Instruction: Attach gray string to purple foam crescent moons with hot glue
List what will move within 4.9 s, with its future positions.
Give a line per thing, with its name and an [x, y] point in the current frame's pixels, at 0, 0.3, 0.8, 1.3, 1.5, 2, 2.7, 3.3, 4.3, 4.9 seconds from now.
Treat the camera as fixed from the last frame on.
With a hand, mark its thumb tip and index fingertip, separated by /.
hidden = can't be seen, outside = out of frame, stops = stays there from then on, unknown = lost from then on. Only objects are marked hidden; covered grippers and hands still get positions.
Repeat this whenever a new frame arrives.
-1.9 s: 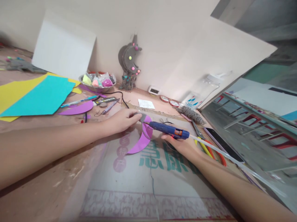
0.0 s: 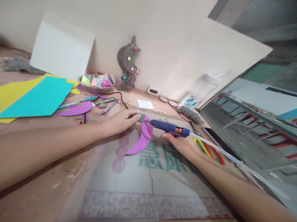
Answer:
purple foam crescent: [144, 141] [144, 141] [144, 141] [144, 142] [145, 142] [146, 141] [146, 141] [146, 141] [144, 151] [143, 148]
blue hot glue gun: [169, 128] [170, 128] [170, 127] [171, 126] [171, 126] [172, 123] [162, 94] [159, 100] stops
gray string: [146, 136] [146, 136] [146, 137] [146, 138] [147, 138] [147, 137] [147, 140] [147, 139] [153, 127] [153, 128]
left hand: [142, 116]/[135, 123] [142, 116]/[135, 124] [142, 117]/[136, 124] [142, 117]/[138, 125] [142, 117]/[137, 125] [142, 118]/[138, 125] [144, 119]/[137, 126] [142, 118]/[137, 125] [142, 127]/[136, 132] [144, 126]/[136, 131]
right hand: [161, 132]/[163, 133] [161, 131]/[162, 131] [162, 130]/[161, 129] [163, 129]/[162, 129] [163, 129]/[162, 128] [165, 126]/[165, 130] [160, 99]/[161, 100] [164, 115]/[164, 114] [160, 124]/[159, 127] [159, 126]/[158, 128]

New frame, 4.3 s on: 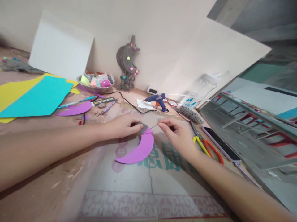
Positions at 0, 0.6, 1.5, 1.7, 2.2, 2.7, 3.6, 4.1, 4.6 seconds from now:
purple foam crescent: [144, 150] [142, 148] [143, 157] [143, 157] [143, 157] [144, 156] [144, 160] stops
gray string: [153, 127] [153, 128] [152, 130] [152, 130] [154, 129] [152, 131] stops
left hand: [142, 127]/[136, 132] [143, 126]/[136, 131] [144, 132]/[135, 138] [144, 132]/[136, 138] [145, 132]/[136, 136] [144, 131]/[137, 137] [145, 133]/[137, 140] stops
right hand: [159, 123]/[158, 127] [158, 126]/[157, 128] [157, 126]/[157, 128] [157, 126]/[156, 129] [164, 121]/[159, 114] [154, 133]/[152, 130] [151, 132]/[152, 134] [151, 132]/[151, 134] [152, 134]/[149, 133]

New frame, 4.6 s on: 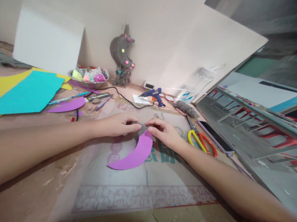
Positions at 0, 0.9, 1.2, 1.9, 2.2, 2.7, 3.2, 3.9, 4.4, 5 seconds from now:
purple foam crescent: [141, 153] [138, 149] [137, 148] [136, 146] [136, 146] [136, 147] [134, 146] [134, 146] [135, 147] [132, 148]
left hand: [143, 127]/[133, 133] [144, 126]/[138, 129] [142, 127]/[138, 130] [143, 125]/[137, 128] [143, 125]/[137, 128] [143, 127]/[136, 132] [142, 130]/[136, 134] [141, 129]/[136, 134] [143, 126]/[135, 131] [142, 127]/[135, 131]
right hand: [147, 128]/[145, 127] [148, 125]/[147, 130] [152, 121]/[145, 123] [159, 115]/[156, 122] [155, 120]/[155, 120] [146, 127]/[146, 130] [147, 127]/[147, 129] [147, 126]/[147, 130] [147, 126]/[147, 131] [154, 120]/[153, 122]

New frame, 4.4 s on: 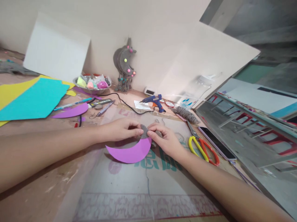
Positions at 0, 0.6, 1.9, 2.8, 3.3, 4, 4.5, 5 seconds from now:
gray string: [146, 133] [149, 132] [153, 130] [150, 133] [148, 135] [150, 136] [145, 136] [145, 136]
small metal thread snips: hidden hidden [176, 118] [170, 127] [164, 136] [161, 132] [149, 141] [150, 138]
right hand: [148, 132]/[148, 137] [155, 127]/[154, 128] [181, 122]/[177, 119] unknown

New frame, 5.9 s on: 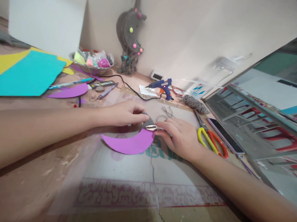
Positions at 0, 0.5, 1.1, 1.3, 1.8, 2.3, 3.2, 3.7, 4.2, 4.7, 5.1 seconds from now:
purple foam crescent: [137, 144] [137, 144] [137, 144] [137, 144] [137, 145] [138, 143] [137, 145] [138, 145] [143, 141] [139, 141] [139, 136]
gray string: [152, 123] [152, 124] [152, 124] [152, 125] [152, 124] [152, 124] [153, 126] [154, 126] [158, 121] [156, 122] [158, 121]
small metal thread snips: [155, 128] [156, 127] [155, 129] [155, 129] [155, 128] [163, 126] [162, 123] [167, 119] [170, 127] [166, 128] [167, 127]
left hand: [150, 119]/[141, 124] [149, 119]/[142, 124] [149, 120]/[142, 124] [149, 119]/[141, 124] [149, 120]/[141, 124] [149, 119]/[143, 124] [150, 120]/[142, 125] [150, 120]/[143, 124] [152, 116]/[143, 122] [149, 124]/[148, 125] [153, 112]/[142, 122]
right hand: [155, 133]/[157, 126] [156, 132]/[157, 125] [155, 133]/[157, 126] [155, 133]/[157, 127] [155, 133]/[157, 126] [162, 130]/[163, 124] [162, 126]/[162, 121] [165, 123]/[165, 117] [160, 127]/[164, 133] [156, 128]/[158, 134] [156, 126]/[158, 132]

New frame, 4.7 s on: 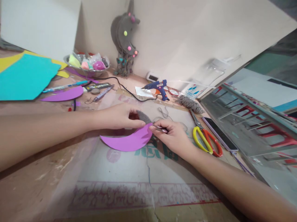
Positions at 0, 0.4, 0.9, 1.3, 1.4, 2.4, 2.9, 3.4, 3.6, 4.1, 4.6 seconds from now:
small metal thread snips: [161, 128] [162, 127] [173, 120] [157, 122] [156, 123] [154, 126] [155, 123] [154, 125] [153, 125] [153, 125] [156, 122]
left hand: [144, 124]/[143, 126] [147, 113]/[137, 123] [146, 116]/[138, 121] [146, 116]/[138, 122] [146, 117]/[138, 122] [146, 118]/[140, 125] [145, 117]/[138, 122] stops
right hand: [151, 128]/[154, 135] [151, 126]/[154, 132] [159, 119]/[160, 124] [158, 126]/[155, 118] [158, 126]/[155, 119] [155, 128]/[153, 123] [157, 127]/[155, 120] [155, 128]/[153, 121] [155, 129]/[153, 122] [155, 129]/[153, 122] [157, 127]/[155, 119]

